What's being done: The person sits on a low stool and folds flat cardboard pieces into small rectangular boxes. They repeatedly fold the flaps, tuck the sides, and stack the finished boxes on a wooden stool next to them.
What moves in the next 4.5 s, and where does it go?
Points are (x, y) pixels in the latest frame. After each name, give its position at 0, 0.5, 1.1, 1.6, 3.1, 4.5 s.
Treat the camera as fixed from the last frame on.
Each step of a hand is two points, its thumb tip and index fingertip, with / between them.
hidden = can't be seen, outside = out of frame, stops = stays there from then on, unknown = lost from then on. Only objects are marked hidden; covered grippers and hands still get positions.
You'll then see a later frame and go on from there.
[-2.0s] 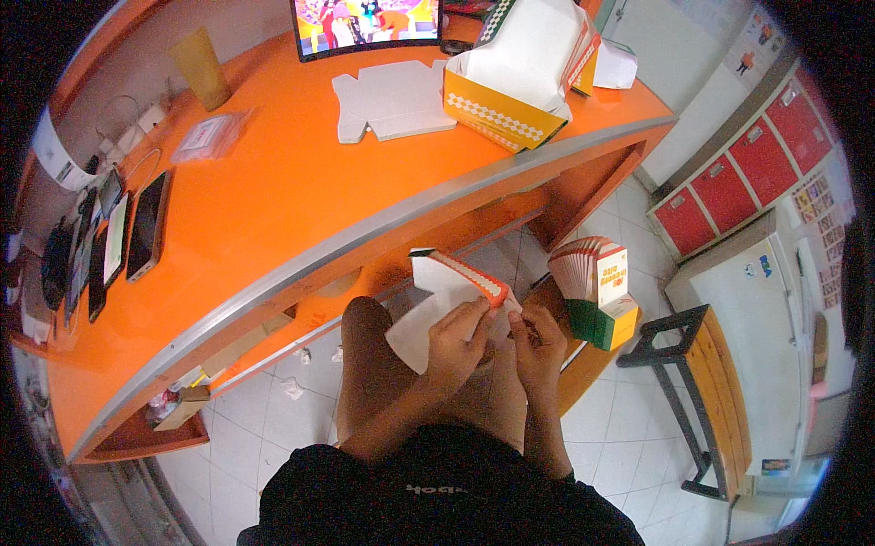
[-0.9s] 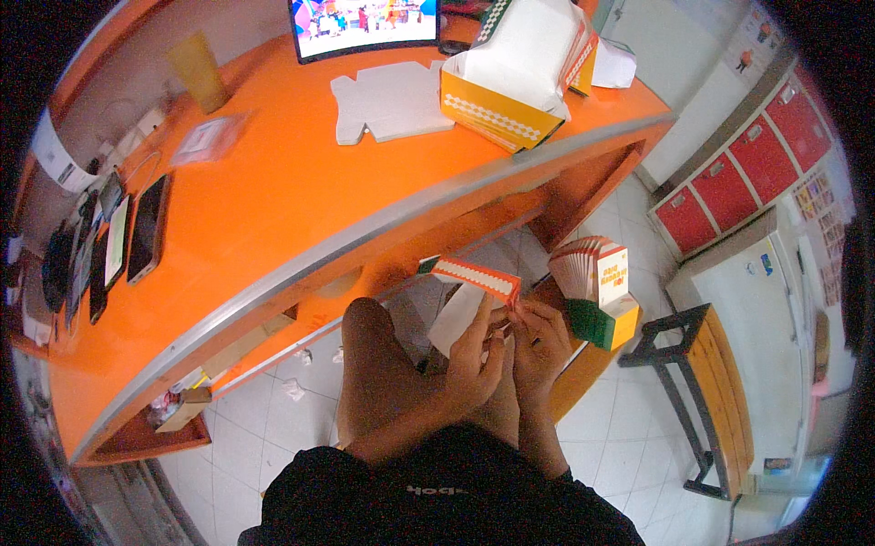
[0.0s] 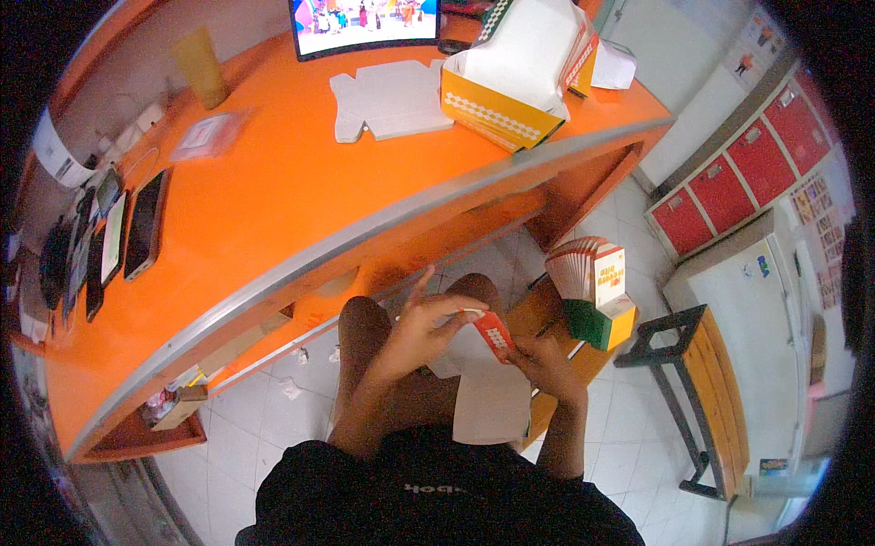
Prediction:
printed cardboard food box: (488, 371) (500, 324) (526, 310) (522, 306) (490, 324) (628, 300)
left hand: (475, 321)/(482, 311) (454, 304)/(455, 292) (502, 331)/(504, 320) (498, 326)/(497, 320) (468, 267)/(471, 268) (642, 303)/(635, 266)
right hand: (502, 355)/(508, 352) (540, 314)/(546, 310) (527, 314)/(532, 314) (525, 314)/(530, 308) (532, 336)/(537, 317) (604, 347)/(621, 316)

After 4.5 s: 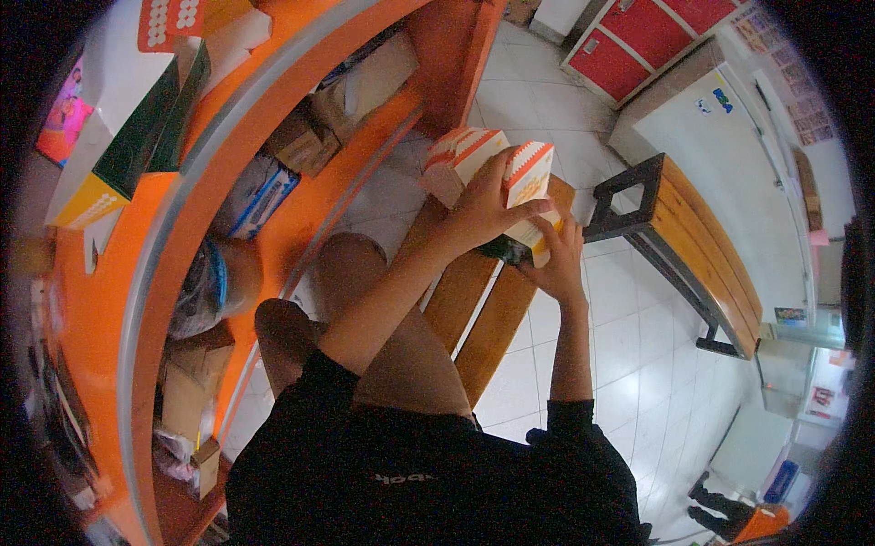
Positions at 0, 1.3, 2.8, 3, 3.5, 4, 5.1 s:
printed cardboard food box: (530, 198) (478, 187) hidden hidden hidden hidden hidden
tall stack of nested food boxes: (468, 167) (451, 188) (477, 174) (475, 166) (434, 221) (469, 214) (434, 208)
stack of yellow-green food boxes: (130, 116) (130, 116) (110, 74) (128, 51) (136, 62) (532, 103) (506, 207)
left hand: (545, 202)/(521, 150) (468, 197)/(445, 177) (487, 211)/(483, 195) (494, 195)/(494, 180) (483, 182)/(488, 171) (471, 193)/(490, 192) (486, 202)/(466, 156)
right hand: (523, 261)/(532, 217) (465, 233)/(487, 195) (133, 161)/(128, 146) (145, 129)/(132, 123) (163, 141)/(158, 132) (561, 240)/(570, 194) (521, 256)/(540, 255)

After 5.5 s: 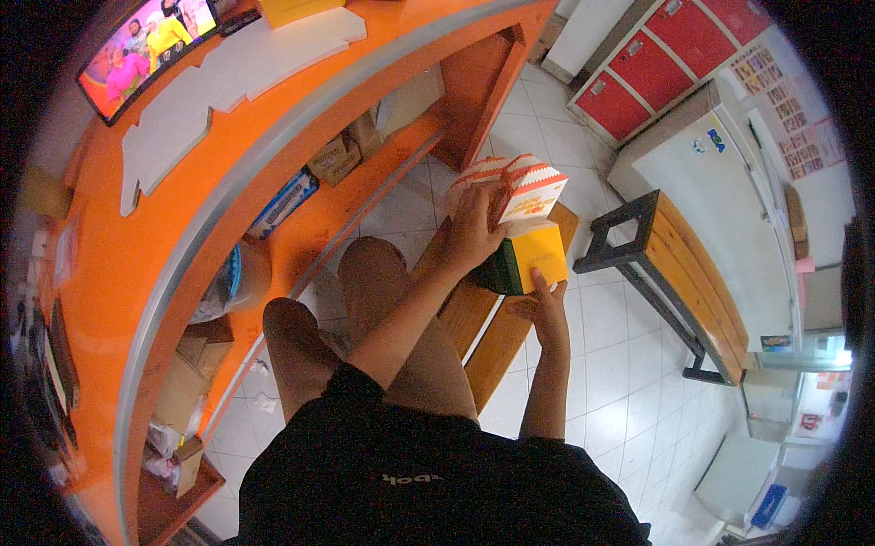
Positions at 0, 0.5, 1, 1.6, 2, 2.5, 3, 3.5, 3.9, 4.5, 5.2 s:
tall stack of nested food boxes: (472, 205) (475, 197) (473, 204) (468, 208) (470, 206) (484, 222) (493, 222) (489, 223) (490, 228) (489, 226) (483, 275)
stack of yellow-green food boxes: (528, 228) (527, 230) (530, 229) (522, 230) (524, 235) (510, 231) (501, 222) hidden hidden hidden hidden
left hand: (507, 220)/(500, 184) (509, 229)/(512, 200) (517, 233)/(517, 203) (501, 214)/(482, 182) (511, 224)/(498, 191) (496, 222)/(481, 176) (495, 208)/(466, 169) (499, 204)/(506, 171) (503, 212)/(489, 159) (491, 216)/(474, 195) (495, 264)/(487, 230)
right hand: (536, 269)/(547, 272) (533, 265)/(547, 273) (531, 267)/(546, 272) (533, 274)/(543, 272) (548, 278)/(550, 271) (541, 255)/(545, 246) (520, 238)/(536, 223) (503, 232)/(529, 211) (505, 214)/(519, 202) (515, 208)/(512, 208) (515, 266)/(515, 261)

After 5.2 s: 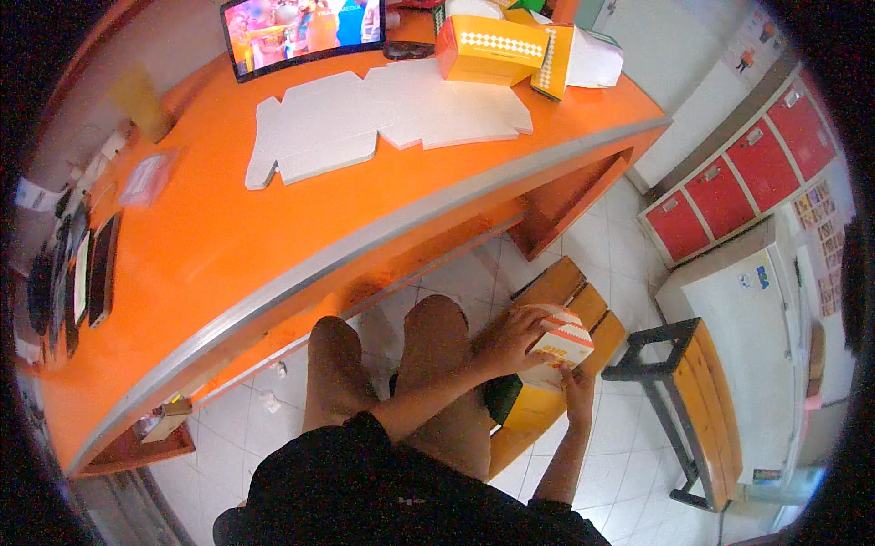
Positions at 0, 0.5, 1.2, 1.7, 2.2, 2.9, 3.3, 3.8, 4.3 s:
stack of yellow-green food boxes: (492, 45) (492, 45) (497, 36) (591, 371) (550, 379) (555, 362) hidden hidden hidden
left hand: (554, 359)/(558, 328) (549, 347)/(556, 322) (547, 379)/(550, 354) (547, 361)/(554, 357) (539, 367)/(542, 345) (574, 349)/(585, 327) (577, 358)/(592, 331) (560, 381)/(558, 355) (562, 382)/(556, 365)
right hand: (566, 365)/(566, 360) (554, 357)/(571, 349) (514, 74)/(516, 27) (597, 420)/(588, 399) (531, 425)/(587, 423) (508, 396)/(557, 368) (557, 367)/(575, 354) (589, 340)/(594, 341) (566, 54)/(611, 46)

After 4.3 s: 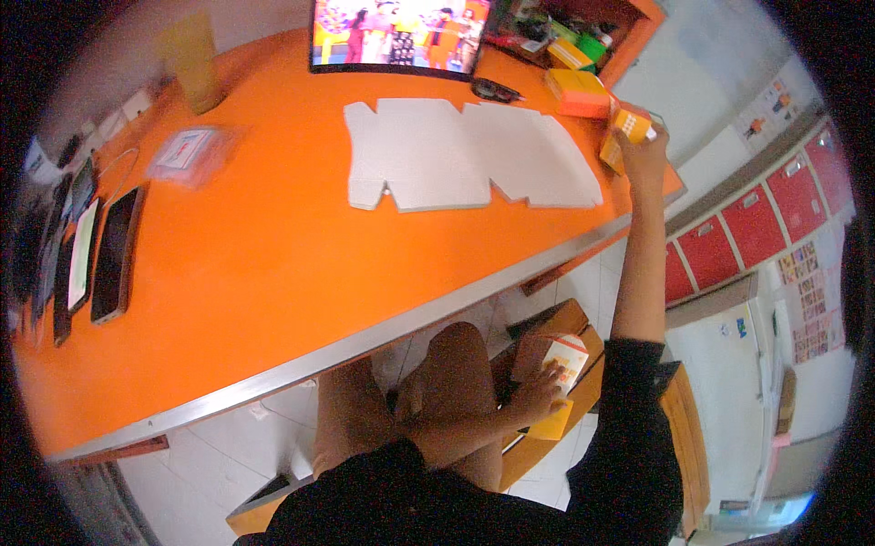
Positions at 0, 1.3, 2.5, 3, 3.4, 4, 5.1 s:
small stack of yellow-white food boxes: (629, 139) (567, 400) (562, 385) (556, 380) hidden hidden hidden
stack of yellow-orange food boxes: (580, 93) (580, 93) (580, 93) (580, 93) (580, 93) (575, 99) (733, 248)
left hand: (562, 408)/(556, 392) (545, 370)/(547, 363) (554, 369)/(551, 347) (551, 374)/(547, 345) (555, 410)/(560, 387) (560, 417)/(564, 391) (560, 417)/(562, 392)
right hand: (615, 126)/(650, 123) (561, 437)/(560, 438) (570, 383)/(575, 379) (567, 365)/(569, 372) (613, 318)/(626, 314) (553, 61)/(577, 44) (745, 289)/(768, 257)

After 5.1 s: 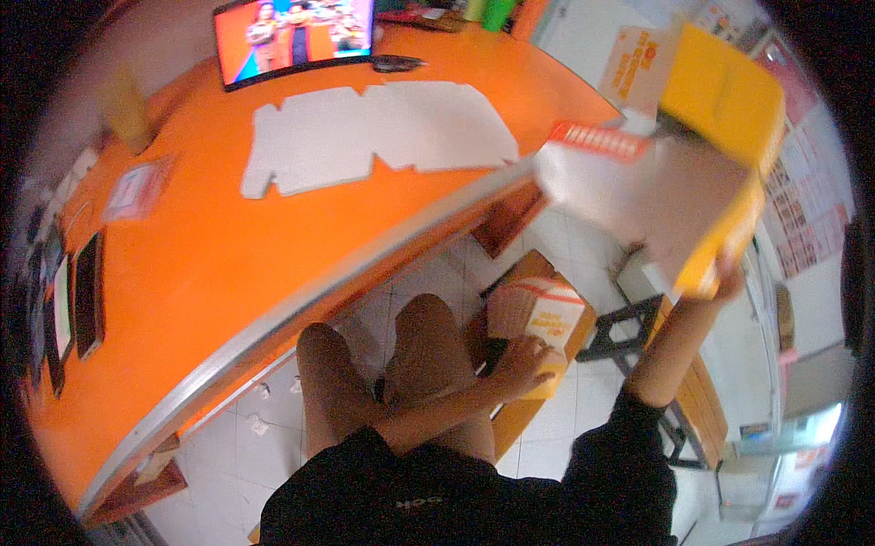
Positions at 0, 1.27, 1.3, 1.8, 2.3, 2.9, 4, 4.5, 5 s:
tall stack of nested food boxes: (533, 332) (546, 365) stops
stack of yellow-orange food boxes: (684, 157) (446, 332) (446, 330) (436, 339) (442, 336) (492, 348) (506, 373) (507, 372) (498, 366)
left hand: (549, 377)/(547, 351) (405, 326)/(430, 333) (405, 325)/(435, 335) (409, 321)/(414, 319) (419, 334)/(404, 319) (501, 402)/(496, 359) (474, 385)/(471, 355) (479, 399)/(484, 373) (479, 391)/(465, 360)
right hand: (713, 204)/(734, 170) (461, 404)/(456, 385) (462, 404)/(458, 385) (432, 407)/(429, 392) (446, 406)/(440, 392) (505, 360)/(519, 334) (538, 365)/(520, 356) (520, 363)/(507, 354) (508, 376)/(512, 358)

